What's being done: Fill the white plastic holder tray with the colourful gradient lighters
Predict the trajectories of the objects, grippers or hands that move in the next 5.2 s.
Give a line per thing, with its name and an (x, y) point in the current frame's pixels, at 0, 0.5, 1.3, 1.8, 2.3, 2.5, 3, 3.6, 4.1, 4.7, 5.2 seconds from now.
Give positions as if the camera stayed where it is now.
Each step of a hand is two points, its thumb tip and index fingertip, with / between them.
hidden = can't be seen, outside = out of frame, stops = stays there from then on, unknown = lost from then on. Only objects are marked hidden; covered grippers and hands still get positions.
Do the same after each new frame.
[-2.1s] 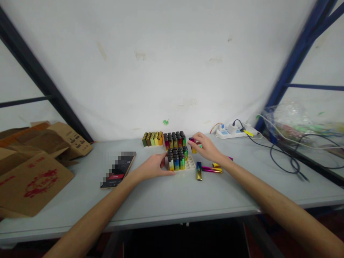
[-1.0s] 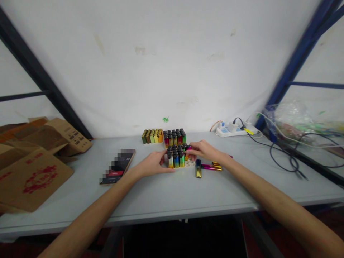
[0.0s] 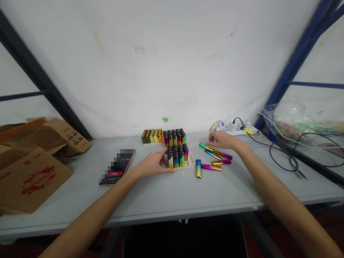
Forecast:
green-gold gradient lighter: (206, 147) (201, 138) (201, 138) (193, 140) (190, 154) (188, 156) stops
blue-gold gradient lighter: (213, 154) (213, 154) hidden hidden hidden hidden hidden (212, 153) (199, 136) stops
right hand: (205, 144)/(210, 143) (195, 139)/(198, 142) (198, 133)/(202, 141) (192, 133)/(190, 140) (188, 152)/(198, 154) (188, 155)/(197, 157) (189, 152)/(197, 155) (206, 155)/(207, 151) (195, 138)/(195, 137) (193, 135)/(201, 144) (191, 136)/(199, 144)

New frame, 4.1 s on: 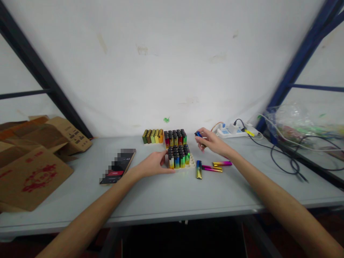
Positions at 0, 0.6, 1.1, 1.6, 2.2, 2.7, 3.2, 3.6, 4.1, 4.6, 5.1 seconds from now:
blue-gold gradient lighter: (200, 137) (203, 138) (201, 139) (202, 138) (190, 153) (188, 159) (186, 160) stops
blue-gold gradient lighter: (199, 169) (199, 169) (199, 169) (199, 169) (199, 169) (199, 169) (199, 169) (199, 169) (199, 169) (199, 169) (196, 159)
right hand: (196, 138)/(196, 137) (195, 136)/(202, 145) (192, 137)/(201, 145) (193, 136)/(199, 143) (188, 151)/(193, 156) (186, 162)/(194, 162) (183, 163)/(192, 166) (183, 164)/(190, 166) (194, 146)/(209, 153) (197, 172)/(199, 158) (197, 172)/(192, 159)

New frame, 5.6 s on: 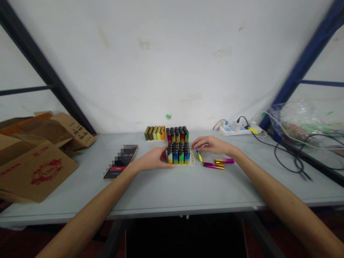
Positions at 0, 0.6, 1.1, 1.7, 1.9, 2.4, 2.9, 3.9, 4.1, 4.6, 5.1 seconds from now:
blue-gold gradient lighter: (199, 155) (195, 144) (201, 133) (203, 139) (203, 139) (203, 139) (198, 139) (192, 146) stops
right hand: (197, 151)/(191, 151) (193, 142)/(193, 143) (201, 127)/(198, 134) (199, 133)/(204, 142) (199, 134)/(203, 143) (199, 134)/(204, 142) (195, 132)/(192, 139) (191, 146)/(190, 147) (191, 146)/(190, 147) (192, 146)/(187, 147) (188, 146)/(196, 147)

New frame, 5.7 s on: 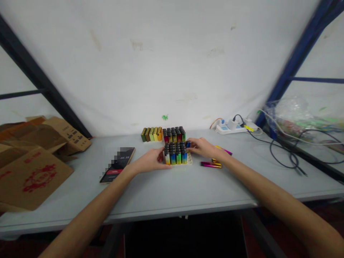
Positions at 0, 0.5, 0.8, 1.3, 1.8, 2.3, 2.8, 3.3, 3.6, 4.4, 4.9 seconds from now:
pink-gold gradient lighter: (224, 150) (224, 150) (227, 150) (204, 136) (203, 136) (201, 133) (201, 137) (200, 138) (199, 137) (199, 138) (192, 141)
right hand: (186, 150)/(186, 150) (213, 144)/(215, 142) (217, 147)/(220, 147) (203, 136)/(198, 135) (197, 132)/(201, 138) (195, 128)/(203, 139) (197, 132)/(202, 141) (197, 133)/(202, 142) (197, 134)/(201, 142) (194, 132)/(200, 142) (189, 135)/(192, 140)

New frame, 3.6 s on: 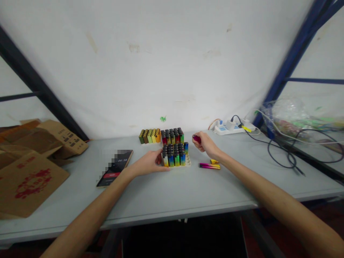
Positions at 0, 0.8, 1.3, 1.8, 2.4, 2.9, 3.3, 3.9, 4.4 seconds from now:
pink-gold gradient lighter: (197, 139) (197, 139) (190, 142) (188, 146) (188, 151) stops
pink-gold gradient lighter: (215, 161) (215, 161) (215, 161) (215, 161) (215, 161) (215, 161) (220, 161) (201, 139) (198, 138)
right hand: (195, 135)/(200, 143) (193, 133)/(198, 143) (187, 137)/(190, 141) (186, 142)/(189, 145) (188, 149)/(192, 148) (191, 152)/(196, 152) (221, 164)/(217, 155) (197, 141)/(195, 140) (195, 139)/(195, 143)

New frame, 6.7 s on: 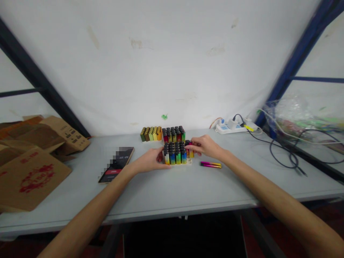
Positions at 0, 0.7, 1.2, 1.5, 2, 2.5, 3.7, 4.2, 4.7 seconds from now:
pink-gold gradient lighter: (211, 164) (211, 164) (203, 151) (200, 140) (197, 136) (200, 134) (196, 137) (191, 155) (190, 155)
right hand: (186, 148)/(194, 151) (190, 159)/(199, 158) (199, 155)/(202, 152) (195, 144)/(197, 144) (192, 138)/(195, 142) (191, 132)/(198, 141) (189, 139)/(192, 141) (188, 153)/(196, 156) (188, 155)/(194, 157)

